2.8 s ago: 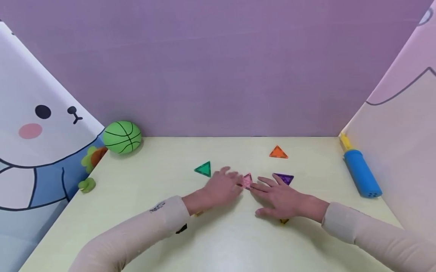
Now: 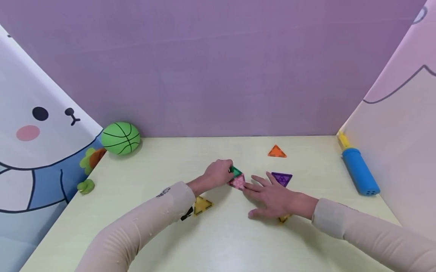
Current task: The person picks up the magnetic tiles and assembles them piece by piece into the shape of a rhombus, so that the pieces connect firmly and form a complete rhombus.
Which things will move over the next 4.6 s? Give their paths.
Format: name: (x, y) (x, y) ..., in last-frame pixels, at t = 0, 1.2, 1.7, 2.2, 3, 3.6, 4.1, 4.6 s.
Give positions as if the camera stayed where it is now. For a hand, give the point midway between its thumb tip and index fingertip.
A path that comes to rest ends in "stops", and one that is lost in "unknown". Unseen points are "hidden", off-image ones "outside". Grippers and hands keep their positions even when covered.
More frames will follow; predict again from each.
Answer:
yellow triangle magnetic tile: (202, 205) (202, 205) (202, 205) (202, 204) (202, 203) (206, 176) (218, 174) (223, 173)
left hand: (231, 175) (232, 180) (207, 178) (199, 202) (200, 201) (205, 173) (216, 173) (221, 173)
right hand: (245, 202) (242, 177) (242, 177) (243, 178) stops

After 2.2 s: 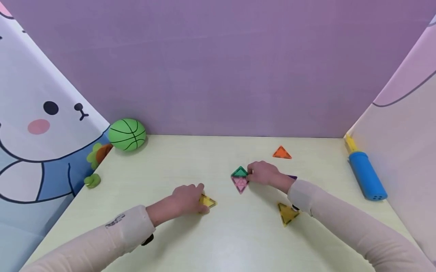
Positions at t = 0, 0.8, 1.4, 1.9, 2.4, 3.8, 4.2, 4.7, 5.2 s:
yellow triangle magnetic tile: (207, 202) (207, 200) (212, 174) (224, 174) (228, 174) (231, 172) (233, 173) (234, 180) (235, 182)
left hand: (203, 201) (203, 200) (209, 172) (220, 172) (225, 172) (234, 173) (236, 173) (235, 180) (232, 182)

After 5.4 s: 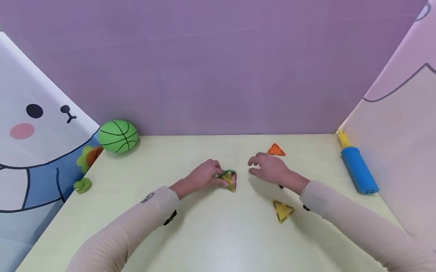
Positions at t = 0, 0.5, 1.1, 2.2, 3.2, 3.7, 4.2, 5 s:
pink triangle magnetic tile: (234, 181) (224, 175) stops
green triangle magnetic tile: (228, 173) (217, 169) stops
yellow triangle magnetic tile: (229, 181) (219, 176) stops
yellow triangle magnetic tile: (282, 210) (282, 210) (281, 210) (260, 195) (256, 191) stops
left hand: (224, 180) (214, 176) (214, 176) (214, 175) (247, 205) stops
right hand: (249, 169) (281, 183) (287, 224) (260, 211) (255, 207) (274, 182) (284, 181) (276, 176)

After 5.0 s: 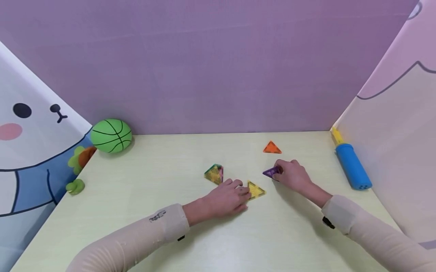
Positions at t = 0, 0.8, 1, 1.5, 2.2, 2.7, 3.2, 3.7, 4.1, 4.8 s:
yellow triangle magnetic tile: (255, 190) (255, 191) (255, 191) (257, 193) (260, 197) (260, 198) (260, 198) (259, 198) (260, 194) (261, 191)
purple triangle magnetic tile: (272, 173) (258, 180) (258, 180) (257, 181) (257, 185) (256, 187) (255, 187) (255, 186) (254, 185) (254, 183)
orange triangle magnetic tile: (272, 148) (272, 148) (272, 148) (272, 148) (272, 148) (270, 147) (269, 145) (271, 147) (276, 175) (269, 187)
left hand: (248, 202) (248, 202) (248, 202) (251, 184) (250, 192) (251, 194) (251, 194) (250, 196) (252, 193) (253, 191)
right hand: (273, 174) (259, 180) (258, 182) (260, 186) (277, 155) (270, 151) (269, 148) (272, 144) (276, 170) (268, 184)

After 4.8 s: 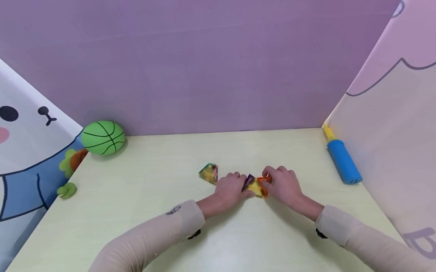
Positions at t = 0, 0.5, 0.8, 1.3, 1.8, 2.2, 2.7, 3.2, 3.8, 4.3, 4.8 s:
pink triangle magnetic tile: (215, 172) (215, 172) (215, 172) (215, 172) (215, 172) (215, 173) (217, 176) (216, 181) (221, 183) (224, 182) (226, 183)
green triangle magnetic tile: (207, 167) (207, 167) (207, 167) (207, 167) (207, 167) (207, 167) (210, 170) (210, 174) (214, 176) (217, 176) (220, 176)
yellow triangle magnetic tile: (208, 175) (208, 175) (208, 175) (208, 175) (208, 175) (209, 174) (212, 178) (210, 182) (215, 185) (219, 185) (222, 184)
yellow triangle magnetic tile: (255, 188) (255, 190) (255, 190) (254, 191) (252, 191) (252, 193) (250, 192) (246, 188) (241, 183) (237, 183) (236, 183)
purple triangle magnetic tile: (249, 181) (250, 179) (250, 180) (253, 180) (250, 184) (254, 183) (252, 182) (250, 179) (245, 174) (242, 174) (240, 174)
orange triangle magnetic tile: (264, 184) (263, 183) (260, 184) (260, 187) (261, 189) (260, 193) (256, 192) (252, 188) (247, 183) (243, 182) (241, 183)
left hand: (248, 189) (251, 183) (252, 184) (249, 177) (203, 163) (204, 173) (207, 177) (206, 181) (212, 185) (215, 185) (217, 185)
right hand: (262, 181) (260, 182) (259, 184) (259, 180) (259, 185) (261, 195) (259, 194) (254, 189) (248, 185) (245, 185) (243, 185)

